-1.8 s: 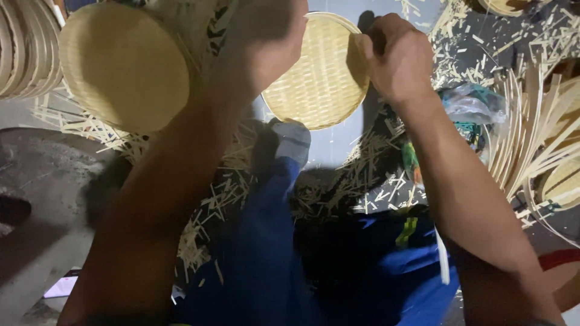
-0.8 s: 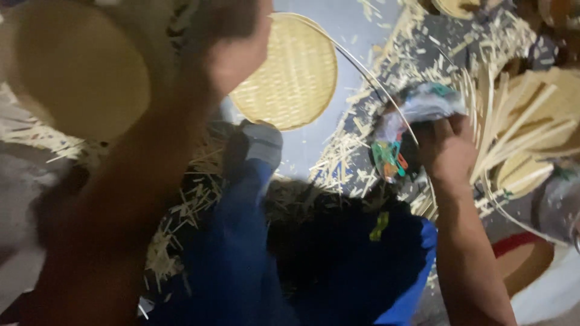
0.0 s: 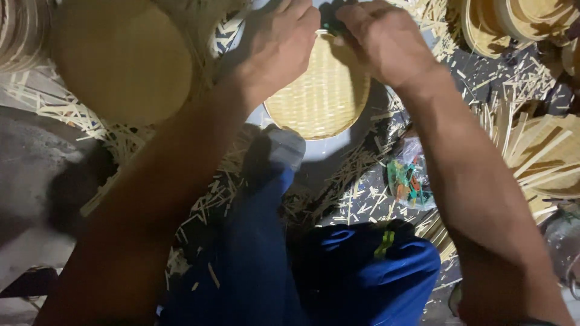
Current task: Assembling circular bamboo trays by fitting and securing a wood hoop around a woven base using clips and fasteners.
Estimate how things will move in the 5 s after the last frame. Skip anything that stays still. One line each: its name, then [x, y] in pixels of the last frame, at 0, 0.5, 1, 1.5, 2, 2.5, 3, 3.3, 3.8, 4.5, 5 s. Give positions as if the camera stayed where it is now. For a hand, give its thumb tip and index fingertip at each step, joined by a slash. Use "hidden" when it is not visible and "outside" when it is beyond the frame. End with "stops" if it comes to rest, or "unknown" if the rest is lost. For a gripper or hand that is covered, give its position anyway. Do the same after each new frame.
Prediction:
small round woven bamboo tray: [316, 87] [312, 86] [319, 84] [310, 80] [308, 79] [326, 83] [321, 84] [324, 86] [311, 73] [322, 81] [312, 82]
thin bamboo hoop strip: [324, 33] [319, 36] [362, 44] [352, 24] [359, 65] [385, 43] [360, 51] [345, 34] [366, 38] [326, 26] [367, 49]
teal plastic clip: [332, 27] [322, 27] [313, 27] [298, 52] [284, 75] [270, 95] [270, 98] [283, 121] [275, 120] [342, 135] [338, 130]
left hand: [312, 35]/[310, 29] [308, 33]/[307, 26] [295, 43]/[290, 30] [307, 33]/[297, 25] [291, 29]/[292, 21] [311, 32]/[309, 21] [300, 35]/[309, 24] [291, 55]/[282, 31] [306, 24]/[300, 17] [299, 48]/[285, 44] [312, 29]/[312, 7]
right hand: [339, 40]/[345, 16] [341, 42]/[332, 29] [372, 49]/[372, 49] [355, 34]/[366, 34] [355, 54]/[358, 54] [327, 35]/[336, 29] [378, 65]/[373, 60] [354, 39]/[363, 44] [375, 52]/[386, 58] [347, 40]/[350, 35] [385, 59]/[398, 65]

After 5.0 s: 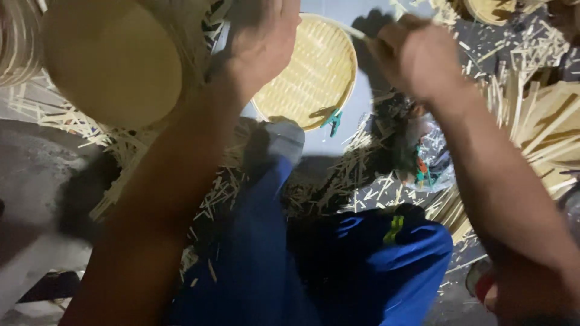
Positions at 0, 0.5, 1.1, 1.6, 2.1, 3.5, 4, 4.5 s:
small round woven bamboo tray: [302, 73] [312, 81] [301, 77] [307, 80] [309, 76] [312, 77] stops
thin bamboo hoop strip: [355, 33] [323, 23] [331, 28] [314, 27] [330, 22] [354, 44] [364, 45] [359, 44]
teal plastic clip: [333, 120] [364, 95] [354, 70] [355, 54] [357, 38] [339, 28] stops
left hand: [296, 17]/outside [271, 55]/[265, 53] [296, 18]/outside [296, 26]/[294, 8] [294, 22]/outside [305, 26]/[305, 17] [278, 118]/[277, 36] [277, 116]/[276, 36]
right hand: [376, 42]/[391, 47] [342, 30]/[350, 35] [338, 39]/[349, 39] [319, 32]/[330, 26] [352, 53]/[366, 43] [363, 85]/[365, 51] [345, 118]/[368, 49] [345, 126]/[365, 53]

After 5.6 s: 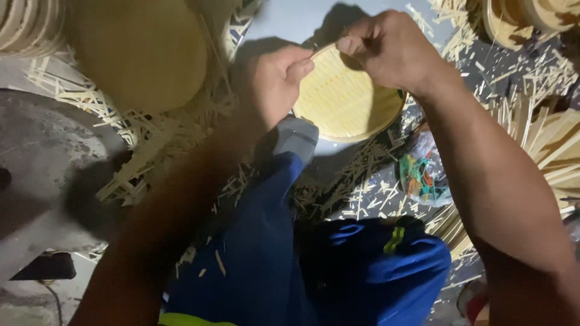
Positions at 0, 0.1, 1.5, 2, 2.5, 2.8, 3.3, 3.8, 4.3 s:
small round woven bamboo tray: [348, 91] [346, 89] [337, 80] [310, 77] [319, 80] [321, 82] [330, 86] [342, 68] [338, 107]
thin bamboo hoop strip: [326, 47] [328, 46] [323, 36] [316, 36] [326, 39] [328, 42] [333, 50] [352, 38] [363, 96]
teal plastic clip: [401, 93] [398, 95] [345, 130] [268, 115] [270, 113] [266, 103] [289, 96] [313, 56] [351, 110]
left hand: [309, 61]/[309, 52] [309, 60]/[306, 48] [305, 51]/[305, 33] [295, 45]/[299, 25] [294, 46]/[300, 40] [282, 58]/[292, 45] [299, 70]/[304, 46] [278, 62]/[290, 50] [329, 103]/[339, 82]
right hand: [341, 47]/[358, 62] [344, 49]/[363, 66] [336, 41]/[340, 34] [338, 39]/[324, 31] [360, 47]/[348, 42] [385, 53]/[363, 49] [358, 59]/[351, 51] [409, 72]/[398, 54] [362, 102]/[356, 81]

